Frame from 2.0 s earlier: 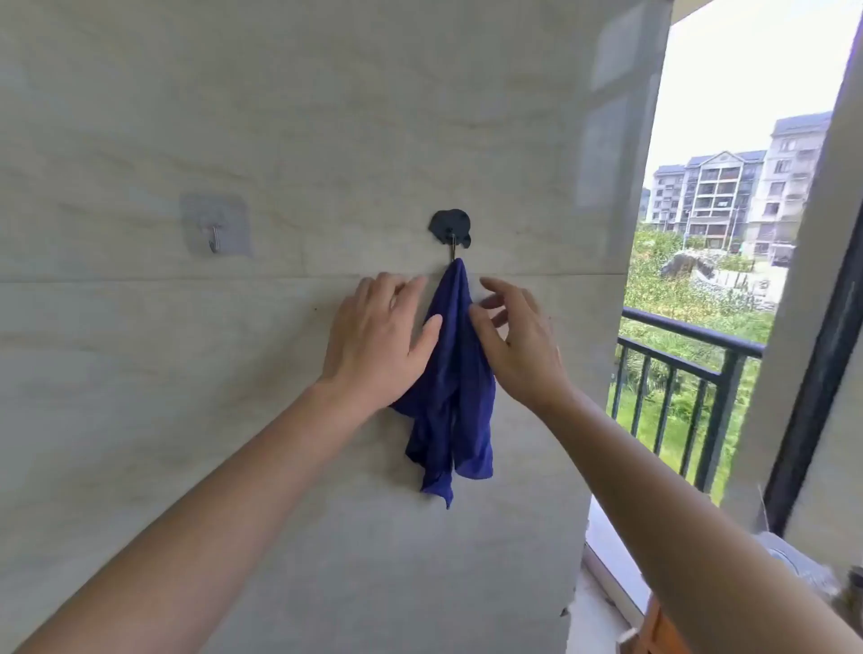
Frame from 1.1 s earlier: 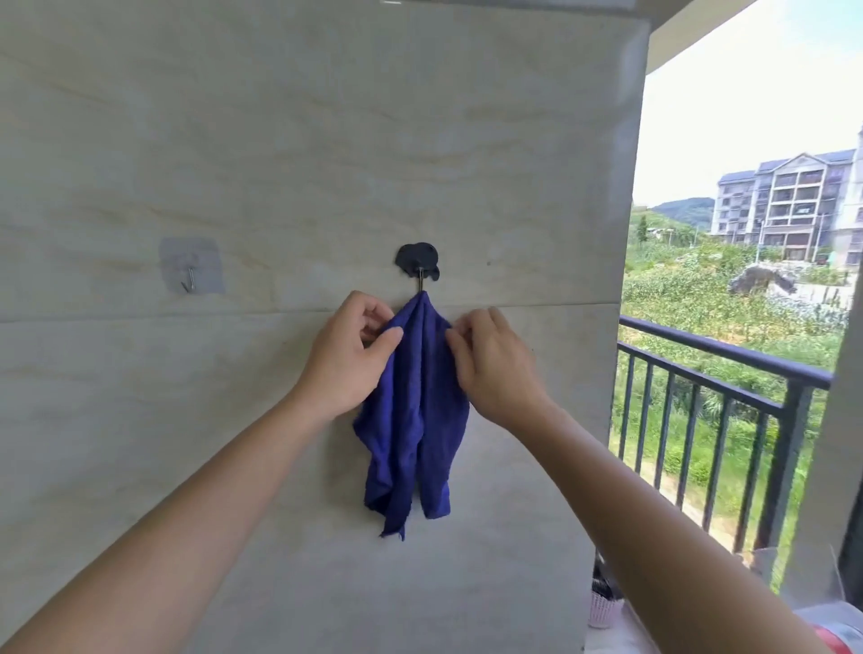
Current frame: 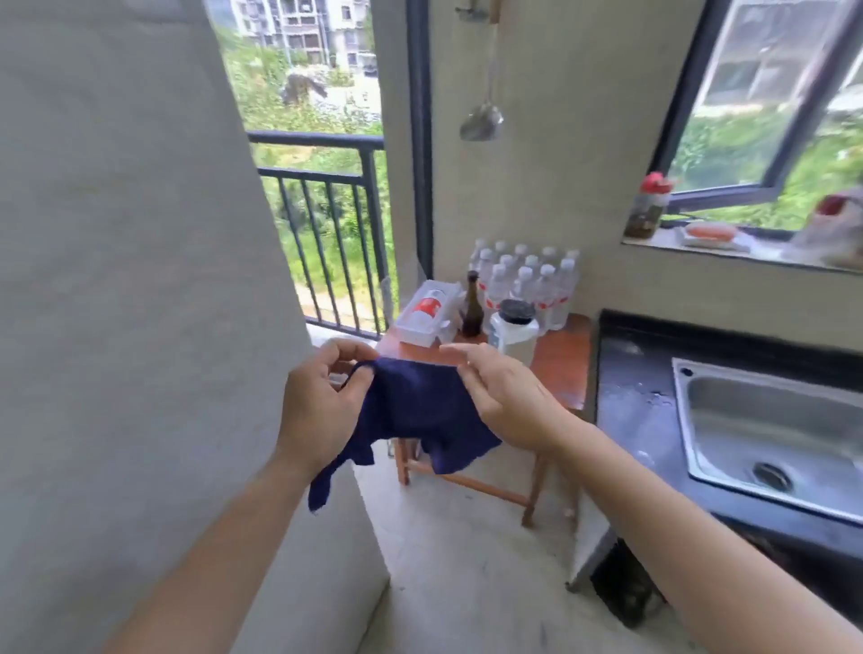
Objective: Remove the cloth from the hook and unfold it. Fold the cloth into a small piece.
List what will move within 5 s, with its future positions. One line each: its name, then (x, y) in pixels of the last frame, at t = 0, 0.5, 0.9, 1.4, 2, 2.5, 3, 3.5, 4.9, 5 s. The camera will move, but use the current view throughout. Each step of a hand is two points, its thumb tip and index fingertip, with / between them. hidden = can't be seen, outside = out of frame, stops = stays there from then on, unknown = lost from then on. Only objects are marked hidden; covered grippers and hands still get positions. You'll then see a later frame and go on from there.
blue cloth: (411, 411) outside hidden hidden hidden hidden hidden hidden hidden hidden
left hand: (366, 367)/(378, 358) outside unknown
right hand: (467, 365)/(445, 348) outside unknown

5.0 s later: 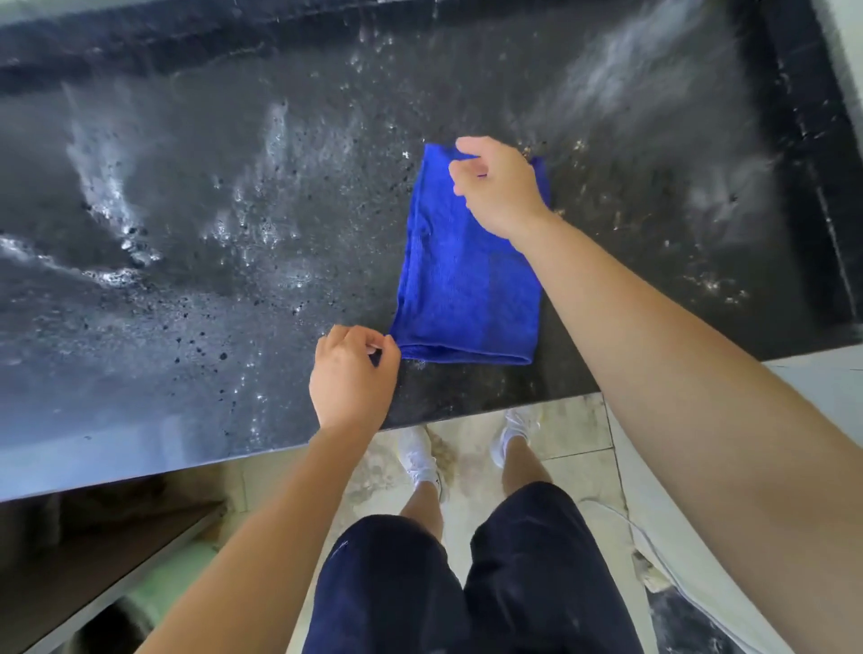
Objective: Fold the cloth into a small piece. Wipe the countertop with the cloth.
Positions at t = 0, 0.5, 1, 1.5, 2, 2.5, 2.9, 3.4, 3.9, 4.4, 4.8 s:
blue cloth: (469, 267) (476, 251) (476, 253) (479, 206) (476, 213) (488, 254) (452, 253) (606, 220) (608, 276) (612, 296) (789, 269)
left hand: (384, 333)/(383, 346) (440, 350)/(432, 332) (402, 344)/(415, 340) (416, 164)/(410, 136) (430, 271)/(423, 242) (434, 290)/(426, 267) (352, 304)/(352, 270) (401, 297)/(393, 260) (413, 290)/(391, 265) (544, 281)/(525, 234) (597, 283)/(579, 233)
right hand: (457, 165)/(456, 146) (504, 359)/(504, 330) (532, 355)/(517, 343) (557, 161)/(562, 118) (533, 239)/(540, 237) (554, 238)/(546, 233) (441, 272)/(448, 239) (582, 233)/(608, 197) (594, 306)/(603, 263) (589, 324)/(602, 282) (758, 270)/(795, 250)

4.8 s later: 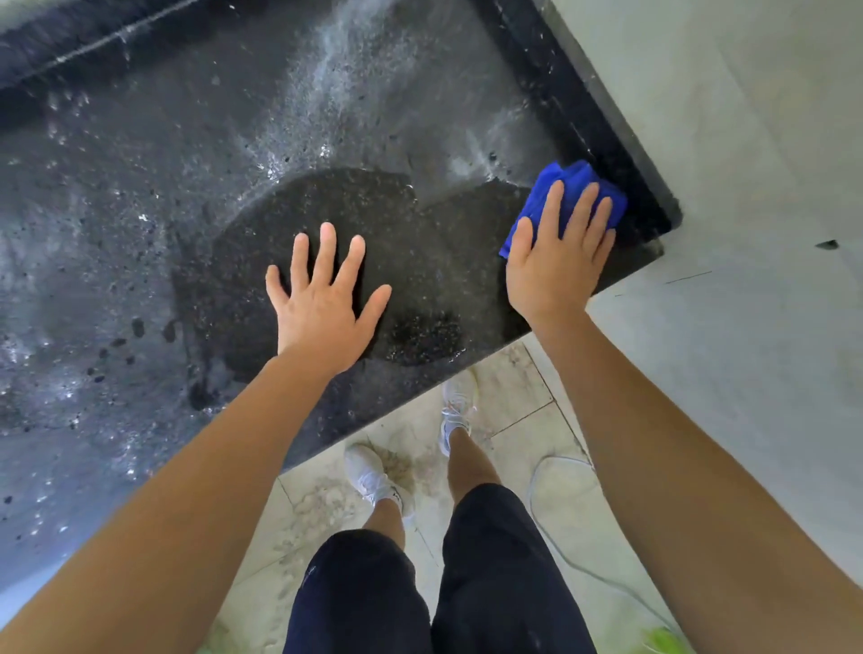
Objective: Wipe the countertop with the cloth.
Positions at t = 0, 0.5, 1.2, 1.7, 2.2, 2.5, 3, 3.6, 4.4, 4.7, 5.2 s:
blue cloth: (561, 212) (556, 244) (505, 256) (501, 303) (410, 366) (387, 366) (229, 366) (576, 235) (454, 51) (516, 201) (351, 86)
left hand: (380, 287)/(353, 241) (377, 284)/(352, 241) (376, 286)/(354, 240) (378, 285)/(354, 238) (348, 288)/(336, 250) (256, 333)/(242, 295) (154, 406)/(135, 370) (376, 280)/(348, 236) (396, 247)/(359, 197) (396, 245)/(359, 196) (328, 255)/(294, 214)
right hand: (531, 223)/(564, 191) (541, 279)/(558, 239) (485, 289)/(512, 250) (475, 339)/(497, 303) (375, 403)/(396, 368) (355, 407)/(374, 352) (211, 416)/(204, 361) (542, 255)/(570, 218) (426, 78)/(438, 36) (489, 235)/(504, 190) (320, 124)/(334, 78)

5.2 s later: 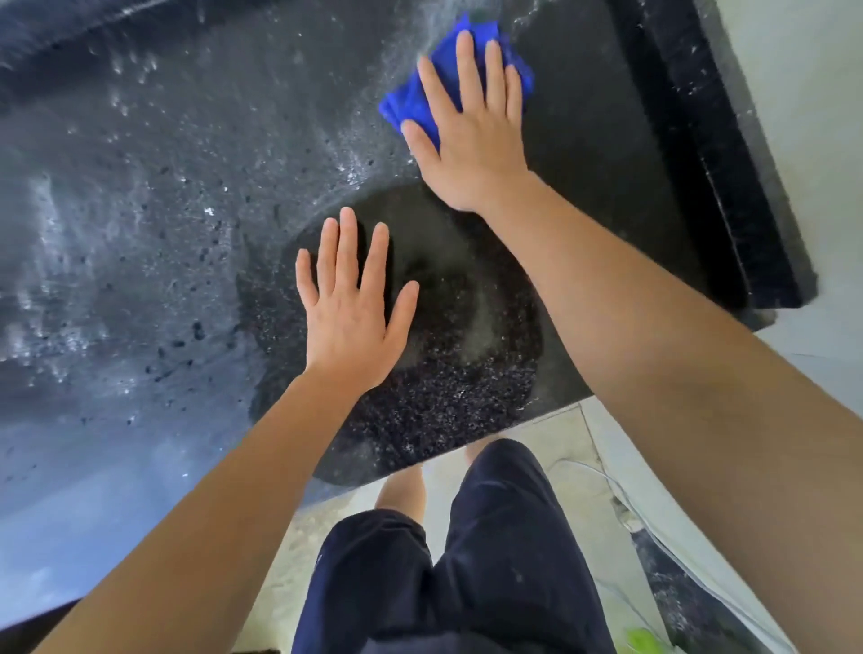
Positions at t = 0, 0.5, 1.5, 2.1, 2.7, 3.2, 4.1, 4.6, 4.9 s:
blue cloth: (456, 84) (509, 226) (574, 169) (531, 122) outside (568, 47) outside outside outside
left hand: (407, 282)/(374, 230) (383, 309)/(348, 247) (382, 309)/(348, 245) (397, 274)/(357, 230) (454, 173)/(405, 122) stops
right hand: (415, 126)/(435, 69) (477, 265)/(492, 213) (521, 172)/(572, 137) (507, 172)/(512, 114) (493, 10)/outside (562, 86)/(569, 41) outside outside outside

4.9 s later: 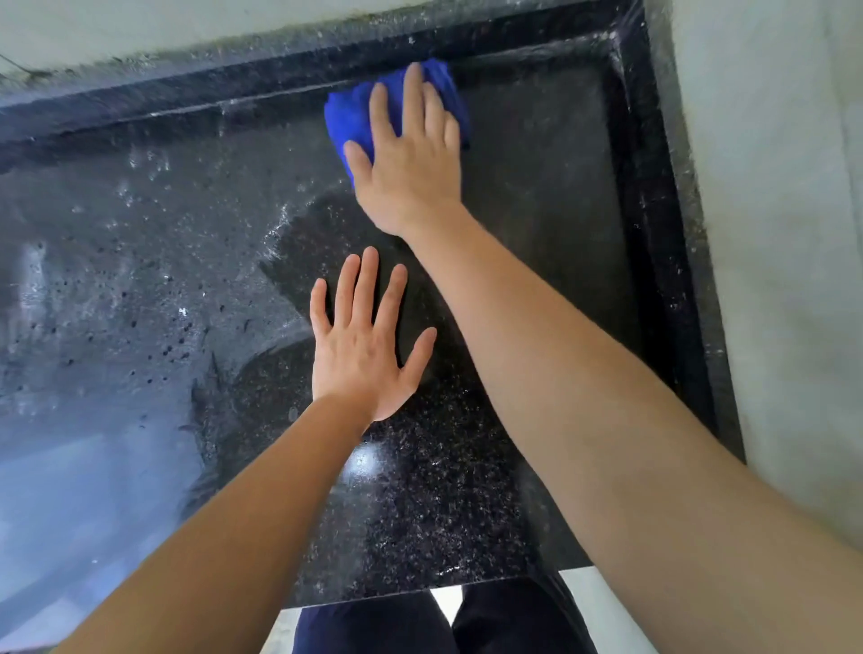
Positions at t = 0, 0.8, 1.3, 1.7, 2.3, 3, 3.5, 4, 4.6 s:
blue cloth: (396, 119) (463, 199) (258, 223) (421, 125) (354, 133) (260, 206) (279, 312) (206, 347) (50, 233)
left hand: (425, 327)/(391, 266) (422, 332)/(385, 269) (289, 409)/(236, 357) (290, 406)/(241, 351) (291, 407)/(242, 351) (288, 408)/(245, 353) (150, 419)/(116, 374) (110, 432)/(75, 390) (101, 429)/(80, 387)
right hand: (360, 140)/(395, 84) (451, 230)/(473, 171) (244, 261)/(248, 201) (384, 146)/(428, 97) (331, 158)/(374, 107) (263, 235)/(268, 181) (266, 355)/(276, 299) (208, 391)/(210, 337) (34, 265)/(35, 211)

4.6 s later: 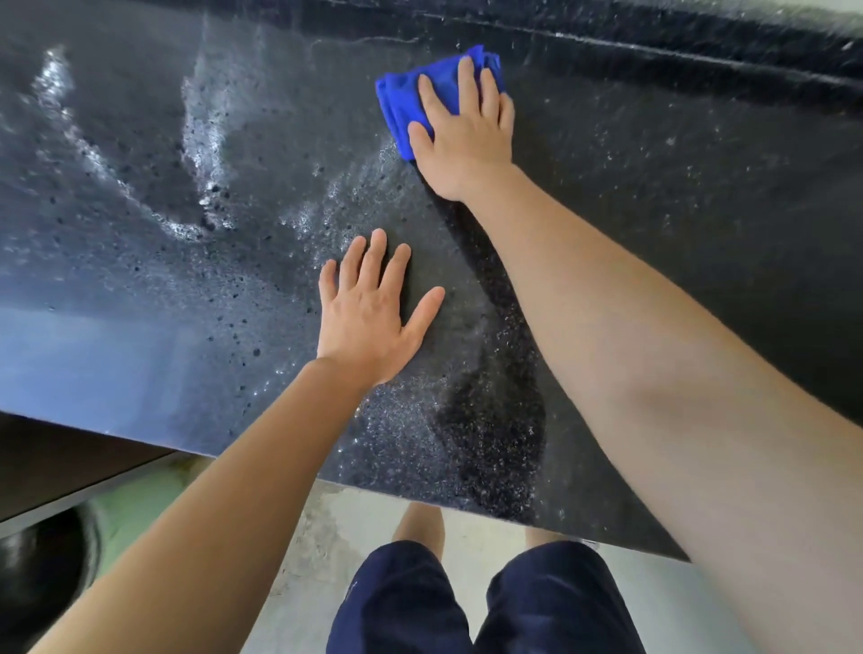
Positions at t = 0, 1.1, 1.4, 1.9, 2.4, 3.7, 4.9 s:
blue cloth: (440, 102) (465, 63) (667, 82) (516, 153) (500, 248) (463, 52) (412, 198)
left hand: (431, 288)/(399, 247) (352, 183)/(330, 131) (356, 186)/(330, 131) (357, 187)/(330, 132) (358, 186)/(330, 131) (202, 202)/(212, 163) (311, 333)/(302, 286)
right hand: (419, 124)/(430, 80) (448, 83)/(475, 45) (622, 82)/(675, 63) (498, 191)/(508, 150) (480, 292)/(483, 243) (405, 50)/(467, 38) (387, 235)/(405, 190)

